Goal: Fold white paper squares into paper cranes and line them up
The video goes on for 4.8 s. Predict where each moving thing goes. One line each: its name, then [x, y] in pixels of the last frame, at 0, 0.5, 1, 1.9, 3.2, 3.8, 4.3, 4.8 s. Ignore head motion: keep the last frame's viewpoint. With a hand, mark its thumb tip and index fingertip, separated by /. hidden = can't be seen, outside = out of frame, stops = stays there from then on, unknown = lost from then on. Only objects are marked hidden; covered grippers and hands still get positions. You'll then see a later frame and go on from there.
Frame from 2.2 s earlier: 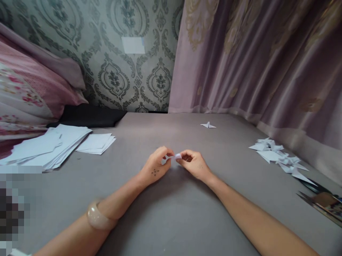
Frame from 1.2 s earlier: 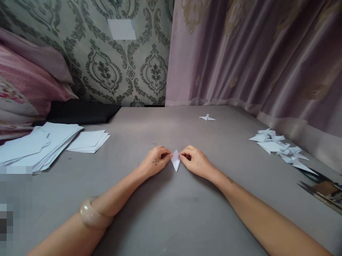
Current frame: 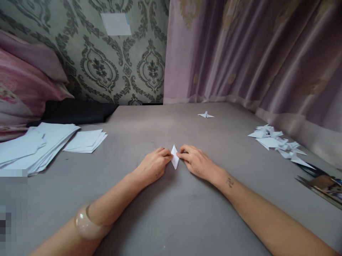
white paper crane: [175, 157] [175, 157] [171, 152] [176, 162] [176, 160] [176, 159] [179, 154] [183, 149]
left hand: [166, 160]/[175, 161] [180, 166]/[176, 157] [170, 147]/[173, 151] [167, 162]/[177, 158] [172, 155]/[175, 156] [176, 156]/[174, 155] [176, 152]/[174, 153] [179, 159]/[180, 160]
right hand: [185, 158]/[175, 158] [186, 157]/[176, 158] [181, 150]/[183, 142] [178, 156]/[177, 154] [181, 156]/[179, 156] [186, 164]/[182, 167] [192, 154]/[187, 152] [187, 157]/[188, 155]

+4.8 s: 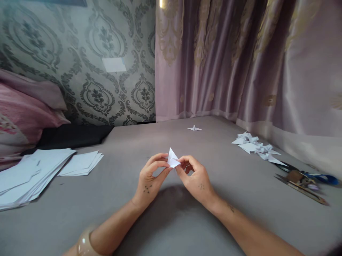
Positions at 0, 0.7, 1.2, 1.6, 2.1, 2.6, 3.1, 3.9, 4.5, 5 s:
white paper crane: [173, 159] [173, 163] [173, 170] [171, 166] [169, 164] [171, 169] [167, 169] [167, 167] [172, 173] [171, 175]
left hand: [169, 168]/[170, 169] [169, 164]/[169, 162] [174, 170]/[171, 171] [173, 166]/[171, 161] [172, 164]/[171, 165] [171, 166]/[171, 167] [168, 162]/[165, 167] [170, 164]/[171, 163] [175, 168]/[178, 167] [175, 168]/[177, 170]
right hand: [177, 166]/[177, 164] [178, 162]/[174, 163] [174, 167]/[172, 166] [173, 166]/[172, 165] [170, 167]/[170, 162] [172, 165]/[171, 165] [169, 170]/[167, 172] [175, 165]/[176, 164] [175, 165]/[176, 166] [175, 165]/[175, 162]

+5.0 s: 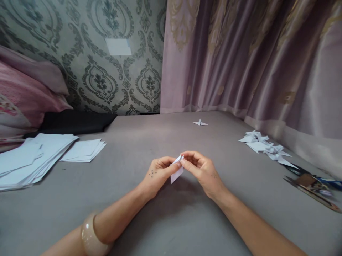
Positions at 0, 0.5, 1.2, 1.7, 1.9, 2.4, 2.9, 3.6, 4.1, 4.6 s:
left hand: [182, 163]/[184, 165] [183, 163]/[183, 165] [185, 165]/[186, 167] [183, 165]/[182, 168] [178, 160]/[179, 164] [173, 167]/[174, 166] [171, 172]/[175, 171] [170, 167]/[171, 170] [170, 168]/[175, 170] [182, 177]/[175, 169]
right hand: [182, 160]/[181, 156] [183, 158]/[181, 158] [183, 160]/[185, 167] [184, 157]/[183, 162] [181, 159]/[179, 162] [180, 165]/[179, 164] [182, 171]/[176, 171] [180, 167]/[181, 171] [183, 167]/[181, 169] [185, 171]/[177, 169]

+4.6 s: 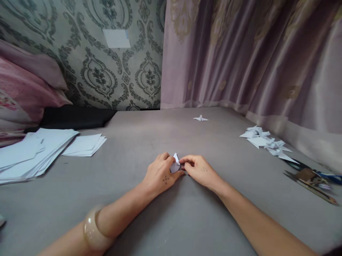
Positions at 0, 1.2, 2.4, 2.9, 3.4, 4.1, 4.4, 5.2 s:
left hand: [182, 171]/[176, 163] [174, 160]/[174, 167] [172, 163]/[172, 167] [171, 162]/[171, 166] [172, 164]/[171, 164] [168, 165]/[172, 160] [167, 165]/[174, 163] [173, 163]/[177, 165]

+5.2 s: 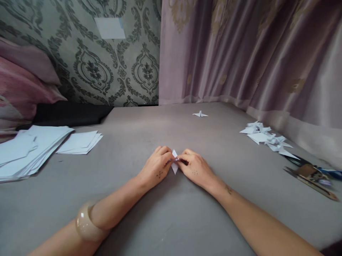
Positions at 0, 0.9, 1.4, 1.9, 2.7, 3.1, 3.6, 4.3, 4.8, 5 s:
left hand: [171, 160]/[175, 162] [171, 158]/[170, 161] [172, 157]/[173, 154] [172, 157]/[173, 160] [173, 157]/[174, 162] [173, 157]/[176, 160] stops
right hand: [178, 161]/[174, 161] [178, 159]/[176, 160] [181, 159]/[178, 156] [180, 159]/[177, 158] [175, 151]/[177, 160] [175, 154]/[176, 159] [174, 154]/[176, 159] [175, 155]/[179, 158] [179, 155]/[179, 155] [178, 155]/[179, 155]

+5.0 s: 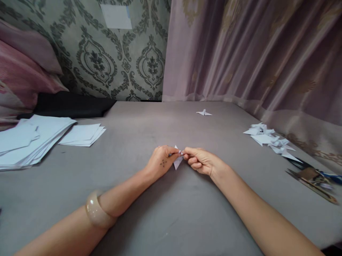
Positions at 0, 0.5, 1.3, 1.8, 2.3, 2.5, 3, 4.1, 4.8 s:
white paper crane: [178, 158] [178, 158] [178, 157] [174, 153] [177, 152] [176, 151] [178, 155] [174, 155] [174, 156]
left hand: [181, 153]/[181, 157] [180, 153]/[180, 157] [181, 153]/[182, 157] [177, 152]/[175, 148] [176, 152]/[170, 156] [167, 149]/[171, 148] [171, 155]/[172, 149] [175, 152]/[175, 154] [174, 153]/[173, 157]
right hand: [183, 152]/[184, 153] [182, 151]/[183, 153] [183, 153]/[187, 155] [187, 150]/[190, 155] [186, 153]/[188, 156] [187, 152]/[186, 154] [189, 152]/[184, 151] [180, 153]/[178, 153] [176, 149]/[176, 156]

